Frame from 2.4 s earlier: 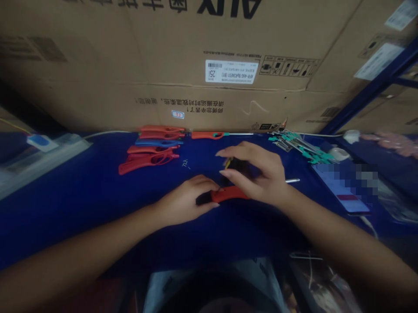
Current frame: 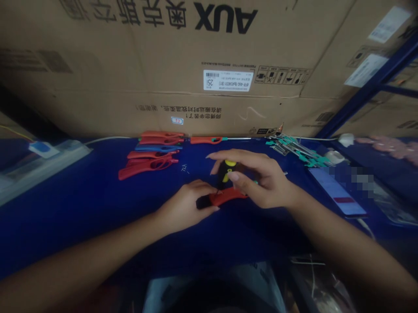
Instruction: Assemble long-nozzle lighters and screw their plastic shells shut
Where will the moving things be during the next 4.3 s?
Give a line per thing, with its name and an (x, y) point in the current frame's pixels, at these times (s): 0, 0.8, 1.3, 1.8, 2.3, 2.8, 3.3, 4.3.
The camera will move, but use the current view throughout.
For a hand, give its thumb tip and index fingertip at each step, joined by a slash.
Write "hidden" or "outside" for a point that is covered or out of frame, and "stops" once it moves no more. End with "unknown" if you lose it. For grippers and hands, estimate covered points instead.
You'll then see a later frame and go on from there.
red long-nozzle lighter: (231, 195) (238, 181) (215, 150) (212, 145) stops
black and yellow screwdriver: (225, 173) (272, 138) (271, 142) (267, 153) (271, 154) hidden hidden (282, 156)
blue plastic shell half: (157, 150) (157, 150) (157, 150) (157, 150) (157, 150) (159, 147) (187, 148) (224, 186)
blue plastic shell half: (158, 147) (158, 147) (158, 147) (158, 147) (158, 147) (159, 144) (189, 144) (227, 182)
left hand: (217, 207)/(221, 195) (215, 185)/(221, 179) (200, 155)/(203, 150) (197, 149)/(200, 146) (187, 139)/(189, 136) (168, 152)/(168, 150) (185, 154)/(183, 155) (210, 192)/(211, 176)
right hand: (229, 177)/(210, 159) (259, 139)/(252, 132) (265, 146)/(260, 145) (269, 163)/(261, 158) (267, 160)/(266, 153) (268, 160)/(267, 150) (252, 149)/(247, 139) (239, 195)/(246, 188)

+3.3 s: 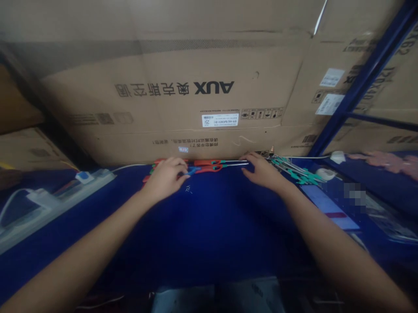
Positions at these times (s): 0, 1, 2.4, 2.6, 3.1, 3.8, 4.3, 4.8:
blue plastic shell half: (188, 172) (218, 202) (225, 216) (225, 216) (222, 212) (219, 208) stops
blue plastic shell half: (189, 170) (219, 197) (217, 199) (217, 198) (219, 196) (216, 196) (217, 195) (219, 195)
left hand: (189, 176)/(187, 177) (210, 209)/(210, 194) (208, 205)/(212, 197) (205, 204)/(213, 195) (208, 208)/(216, 205) (206, 204)/(212, 203) stops
right hand: (245, 170)/(241, 161) (235, 211)/(241, 204) (237, 216)/(237, 212) (237, 213)/(238, 206) (238, 203)/(234, 202) (235, 201)/(231, 201) (235, 204)/(230, 204) (284, 169)/(282, 166)

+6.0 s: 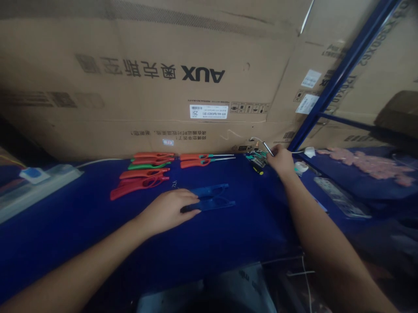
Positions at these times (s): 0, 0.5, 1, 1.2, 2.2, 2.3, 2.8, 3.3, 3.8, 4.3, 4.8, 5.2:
blue plastic shell half: (211, 205) (203, 209) (210, 210) stops
metal nozzle assembly with wires: (269, 150) (240, 161) (218, 183) (212, 191) (209, 193) (209, 193) (210, 194) (209, 196) (212, 199) (215, 205) (223, 201) (224, 202)
left hand: (198, 211)/(202, 203) (188, 215)/(188, 212) (198, 198)/(199, 180) (200, 199)/(203, 186) (200, 199)/(202, 197) (199, 198)/(202, 195) (200, 201)/(203, 197) (202, 203)/(203, 201) (202, 204)/(206, 206) (206, 212)/(210, 210) (200, 212)/(207, 204) (198, 207)/(204, 205)
right hand: (269, 155)/(269, 152) (237, 166)/(239, 165) (219, 186)/(220, 186) (214, 195)/(214, 194) (215, 196)/(211, 195) (215, 195)/(212, 193) (215, 195)/(211, 194) (214, 197)/(211, 196) (218, 199)/(207, 200) (218, 206)/(214, 208) (229, 201)/(226, 204) (229, 205)/(227, 208)

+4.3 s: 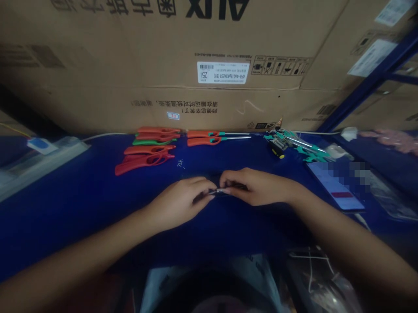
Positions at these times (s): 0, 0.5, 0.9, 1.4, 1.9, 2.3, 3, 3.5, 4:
metal nozzle assembly with wires: (223, 190) (232, 186) (233, 188) (231, 183) (224, 182) (220, 185) (218, 184) (218, 187) (218, 189)
left hand: (212, 197)/(216, 195) (205, 196)/(214, 188) (203, 190)/(210, 189) (202, 190)/(208, 188) (211, 189)/(216, 183) (212, 189)/(214, 188) (214, 188)/(214, 190) (215, 191)/(214, 193) (214, 195)/(217, 193)
right hand: (226, 193)/(222, 194) (239, 187)/(235, 190) (239, 191)/(236, 194) (239, 184)/(233, 188) (229, 185)/(225, 184) (226, 189)/(222, 188) (228, 190)/(227, 192) (231, 187)/(223, 186) (229, 190)/(225, 190)

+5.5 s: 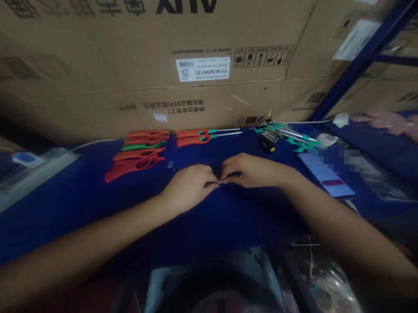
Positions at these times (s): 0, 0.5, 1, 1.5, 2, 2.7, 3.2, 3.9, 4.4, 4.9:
left hand: (218, 185)/(220, 186) (221, 190)/(221, 190) (221, 191)/(222, 191) (221, 192)/(224, 190) (220, 188)/(221, 188) (218, 185)/(219, 185) (221, 189)/(221, 189) stops
right hand: (227, 181)/(221, 185) (231, 184)/(225, 190) (234, 182)/(234, 192) (226, 191)/(225, 190) (224, 184)/(221, 188) (226, 185)/(222, 183) (228, 187)/(223, 189) (231, 184)/(226, 190) (230, 184)/(226, 192) (231, 183)/(229, 190)

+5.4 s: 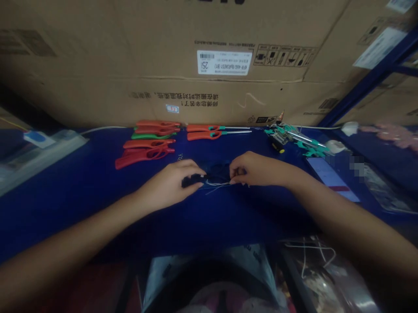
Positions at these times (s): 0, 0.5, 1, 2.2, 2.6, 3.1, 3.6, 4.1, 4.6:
metal nozzle assembly with wires: (231, 183) (229, 183) (221, 183) (220, 178) (221, 176) (223, 178) (220, 182) stops
left hand: (203, 183)/(209, 177) (204, 180)/(207, 179) (203, 182)/(206, 181) (200, 192)/(207, 182) (201, 188)/(208, 175) (199, 189)/(213, 180) (197, 192)/(213, 188) (198, 192)/(210, 190) (197, 192)/(211, 191)
right hand: (233, 182)/(234, 183) (232, 183)/(233, 184) (222, 187)/(218, 189) (216, 180)/(221, 180) (218, 179)/(217, 182) (219, 181)/(221, 184) (224, 183)/(220, 187) stops

